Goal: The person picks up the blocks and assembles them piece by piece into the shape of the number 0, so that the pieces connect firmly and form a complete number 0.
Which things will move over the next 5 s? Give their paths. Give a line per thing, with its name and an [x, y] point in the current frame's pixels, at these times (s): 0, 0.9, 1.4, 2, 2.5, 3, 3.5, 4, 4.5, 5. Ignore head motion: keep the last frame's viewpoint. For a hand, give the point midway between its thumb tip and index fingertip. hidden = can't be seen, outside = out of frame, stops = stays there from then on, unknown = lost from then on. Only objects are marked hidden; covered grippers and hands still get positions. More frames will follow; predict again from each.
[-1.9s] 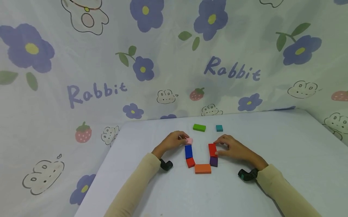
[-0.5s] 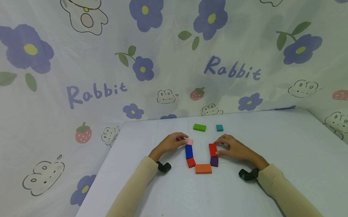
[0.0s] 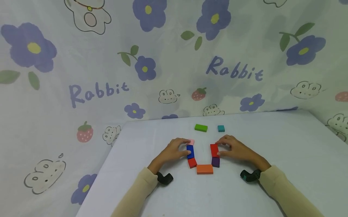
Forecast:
small teal block: [221, 128] [221, 128] [221, 128] [221, 128] [220, 128] [220, 128] [213, 134] [212, 139] stops
right hand: [211, 151] [219, 133] [220, 127] [218, 129] [219, 129] [217, 129] [211, 136] [210, 140] stops

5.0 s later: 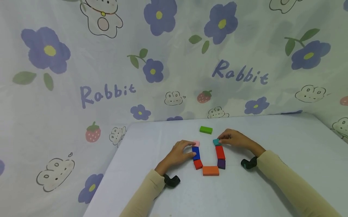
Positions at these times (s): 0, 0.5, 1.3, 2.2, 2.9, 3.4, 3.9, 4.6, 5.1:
green rectangular block: [206, 130] [206, 130] [206, 130] [206, 130] [206, 130] [205, 130] [205, 130] [205, 136] [205, 139]
right hand: [213, 142] [213, 143] [213, 144] [210, 131] [202, 131] [199, 132] [199, 131] [199, 138] [199, 141]

